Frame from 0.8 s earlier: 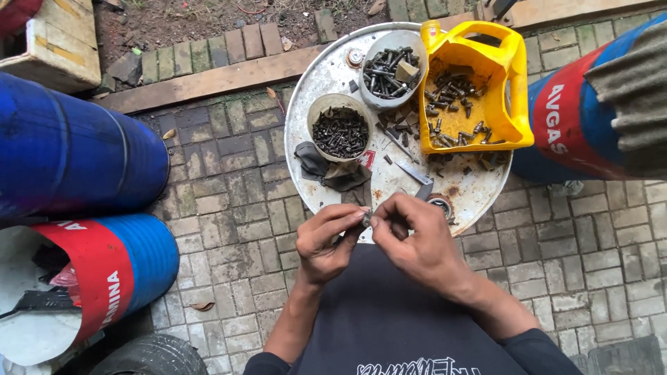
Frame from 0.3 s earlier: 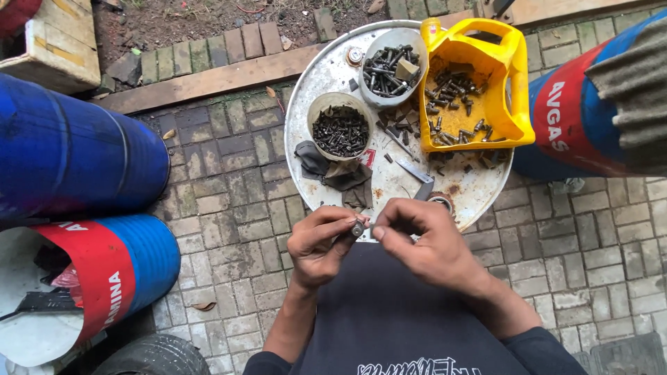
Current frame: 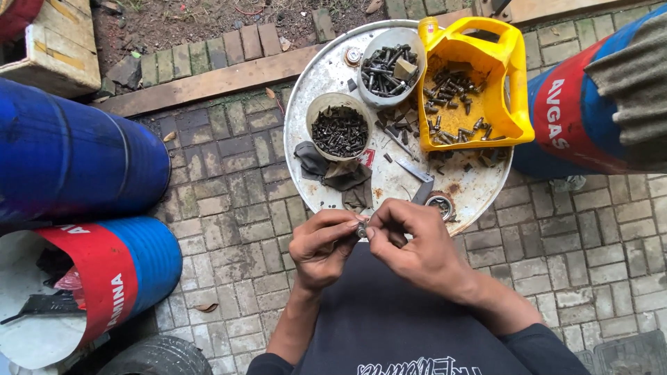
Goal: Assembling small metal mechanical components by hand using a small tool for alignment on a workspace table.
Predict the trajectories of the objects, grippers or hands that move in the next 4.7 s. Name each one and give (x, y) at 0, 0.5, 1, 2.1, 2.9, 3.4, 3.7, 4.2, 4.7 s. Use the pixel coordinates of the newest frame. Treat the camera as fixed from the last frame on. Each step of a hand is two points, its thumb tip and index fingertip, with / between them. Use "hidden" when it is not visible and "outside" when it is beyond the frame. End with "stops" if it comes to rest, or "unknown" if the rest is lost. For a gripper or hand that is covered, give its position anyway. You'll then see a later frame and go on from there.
left hand: (362, 233)/(359, 225) (363, 227)/(360, 219) (364, 226)/(362, 217) (369, 229)/(372, 218) (365, 229)/(373, 219) (357, 236)/(366, 225) stops
right hand: (366, 228)/(375, 236) (371, 222)/(377, 229) (374, 218)/(378, 227) (386, 227)/(392, 234) (380, 221)/(388, 231) (381, 229)/(393, 239) (378, 235)/(384, 241) stops

